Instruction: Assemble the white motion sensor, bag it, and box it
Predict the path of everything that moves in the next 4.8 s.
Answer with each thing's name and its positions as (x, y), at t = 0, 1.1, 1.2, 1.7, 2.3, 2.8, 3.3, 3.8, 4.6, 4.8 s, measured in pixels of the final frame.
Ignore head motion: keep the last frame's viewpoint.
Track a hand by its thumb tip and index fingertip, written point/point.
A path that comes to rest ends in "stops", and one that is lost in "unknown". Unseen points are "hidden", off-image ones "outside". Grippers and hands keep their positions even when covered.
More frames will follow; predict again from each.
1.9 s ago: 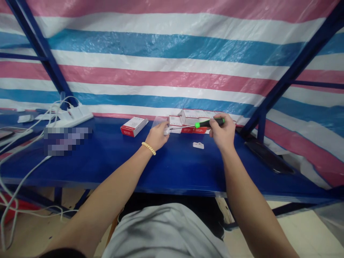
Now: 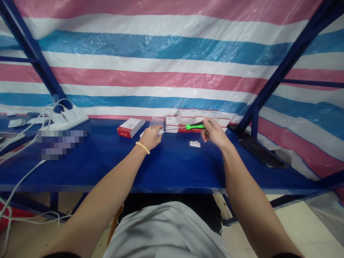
green and black screwdriver: (191, 127) (192, 128) (192, 128) (192, 129) (189, 130) (201, 128) (202, 134) stops
white motion sensor: (160, 133) (160, 133) (160, 133) (160, 134) (158, 134) (170, 139) (168, 141) (176, 147) stops
left hand: (160, 134)/(163, 128) (161, 135)/(164, 129) (161, 135)/(164, 129) (161, 136)/(164, 128) (158, 136)/(162, 129) (171, 141)/(174, 133) (172, 146)/(170, 135) (173, 155)/(182, 144) (152, 136)/(154, 130) (151, 136)/(151, 133)
right hand: (202, 119)/(202, 123) (202, 119)/(203, 124) (203, 118)/(205, 128) (202, 118)/(204, 129) (198, 122)/(201, 130) (212, 120)/(211, 127) (210, 132)/(211, 131) (188, 129)/(188, 128) (192, 133)/(193, 137) (182, 137)/(183, 135)

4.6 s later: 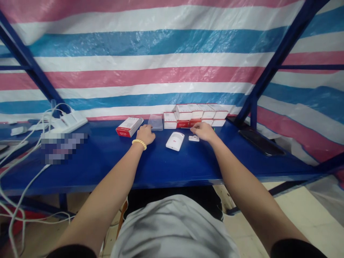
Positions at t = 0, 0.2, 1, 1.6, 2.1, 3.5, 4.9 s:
white motion sensor: (175, 141) (175, 141) (174, 145) (173, 143) (177, 134) (176, 127) (170, 132)
clear plastic bag: (156, 122) (156, 122) (154, 128) (155, 125) (161, 126) (166, 110) (169, 130)
left hand: (152, 134)/(153, 128) (151, 134)/(150, 131) (156, 130)/(156, 135) (157, 132)/(159, 131) (161, 132)/(163, 126) (169, 125)/(163, 125) (174, 141)/(173, 131)
right hand: (191, 128)/(192, 132) (181, 133)/(182, 131) (169, 148)/(171, 134) (179, 149)/(170, 136) (181, 142)/(177, 129) (171, 137)/(177, 117) (173, 136)/(172, 128)

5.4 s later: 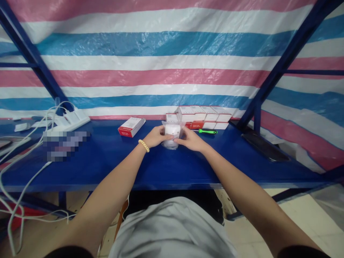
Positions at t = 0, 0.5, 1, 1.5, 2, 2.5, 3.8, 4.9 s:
white motion sensor: (172, 133) (171, 131) (165, 131) (166, 135) (170, 134) (168, 135) (171, 136) (171, 136)
clear plastic bag: (172, 133) (171, 131) (165, 131) (168, 135) (171, 135) (169, 136) (172, 138) (172, 138)
left hand: (175, 137)/(173, 130) (174, 140)/(173, 131) (170, 127)/(169, 126) (173, 134)/(159, 125) (173, 140)/(160, 126) (169, 145)/(161, 132) (173, 147)/(162, 131) (174, 151)/(168, 139)
right hand: (174, 140)/(173, 128) (173, 144)/(172, 130) (173, 141)/(175, 137) (181, 138)/(177, 133) (180, 142)/(175, 137) (260, 151)/(276, 144) (263, 154)/(278, 139) (263, 154)/(279, 141)

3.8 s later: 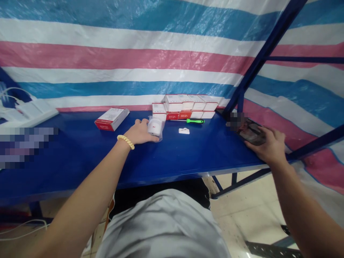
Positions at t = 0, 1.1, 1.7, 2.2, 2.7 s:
left hand: (160, 140)/(148, 123) (161, 144)/(155, 131) stops

